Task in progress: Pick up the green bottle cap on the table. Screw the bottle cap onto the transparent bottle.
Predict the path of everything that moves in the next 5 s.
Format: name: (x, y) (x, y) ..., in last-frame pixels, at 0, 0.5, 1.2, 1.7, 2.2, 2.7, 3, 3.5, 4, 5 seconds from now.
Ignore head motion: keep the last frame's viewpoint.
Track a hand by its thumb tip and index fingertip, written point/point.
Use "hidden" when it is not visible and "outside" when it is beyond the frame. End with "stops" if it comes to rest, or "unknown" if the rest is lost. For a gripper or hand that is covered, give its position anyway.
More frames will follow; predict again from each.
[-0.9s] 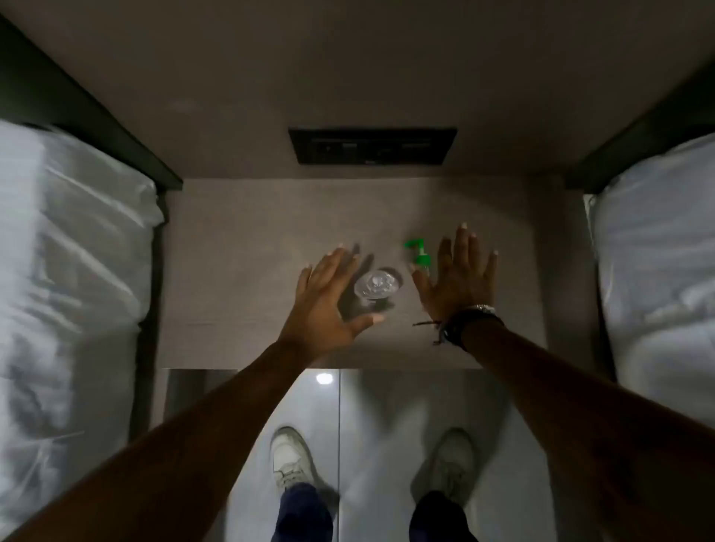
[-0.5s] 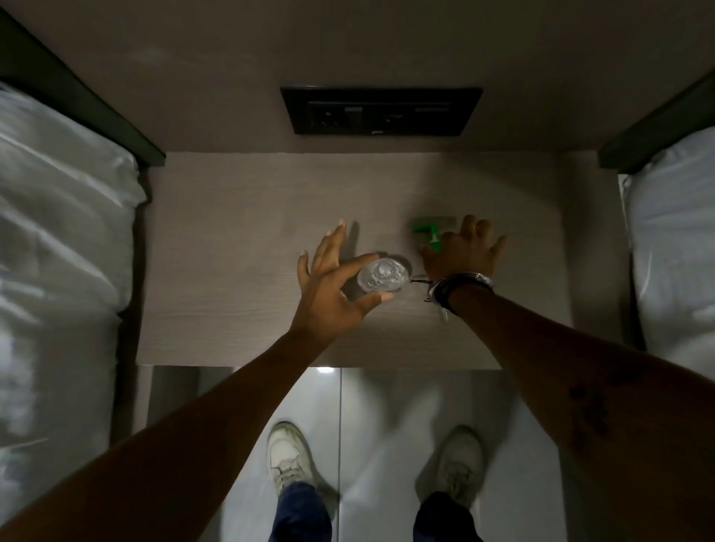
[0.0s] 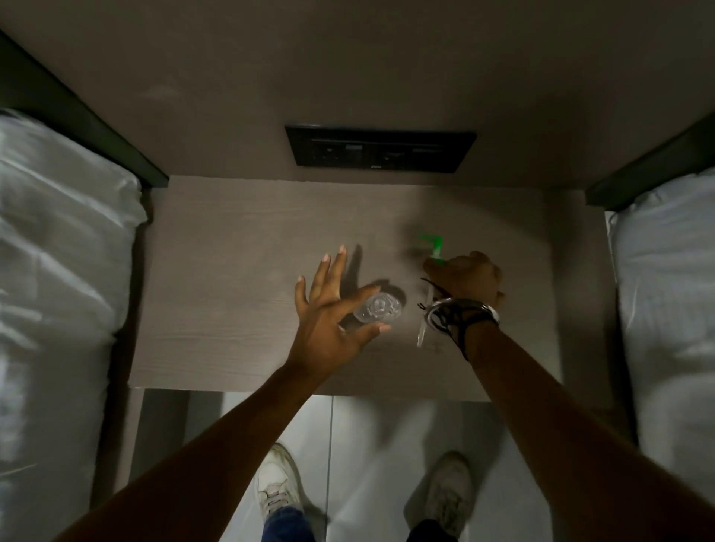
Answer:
green pump cap with clear tube: (436, 250) (459, 224) (376, 302) (381, 304) (382, 298) (385, 297) (387, 299) (389, 303) (385, 301) (393, 297)
right hand: (432, 259)/(439, 269) (436, 234)/(451, 224) (368, 313)/(386, 292) (366, 314)/(385, 289) (368, 317)/(389, 293) (360, 314)/(382, 277) (351, 314)/(385, 283) (364, 314)/(372, 282) (368, 314)/(387, 287) (362, 317)/(388, 285)

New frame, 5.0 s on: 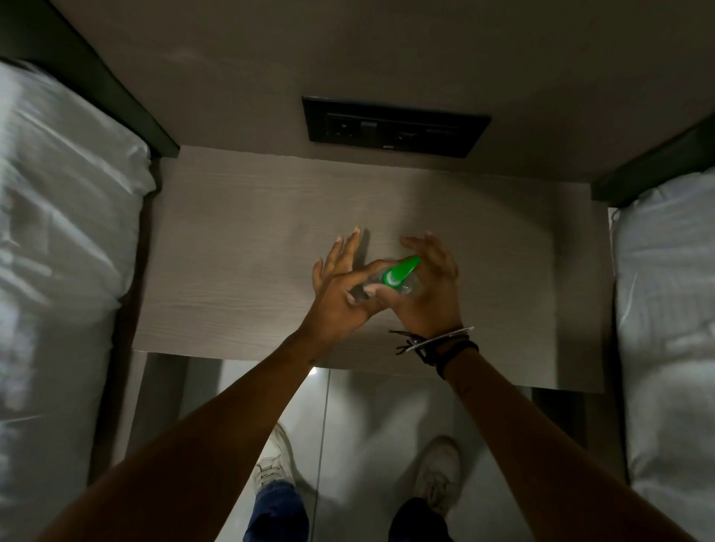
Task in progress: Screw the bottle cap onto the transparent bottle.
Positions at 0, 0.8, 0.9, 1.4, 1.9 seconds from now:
right hand: (368, 290)/(395, 261) (385, 286)/(391, 264) (382, 285)/(391, 267) (378, 298)/(403, 261) (377, 313)/(393, 272)

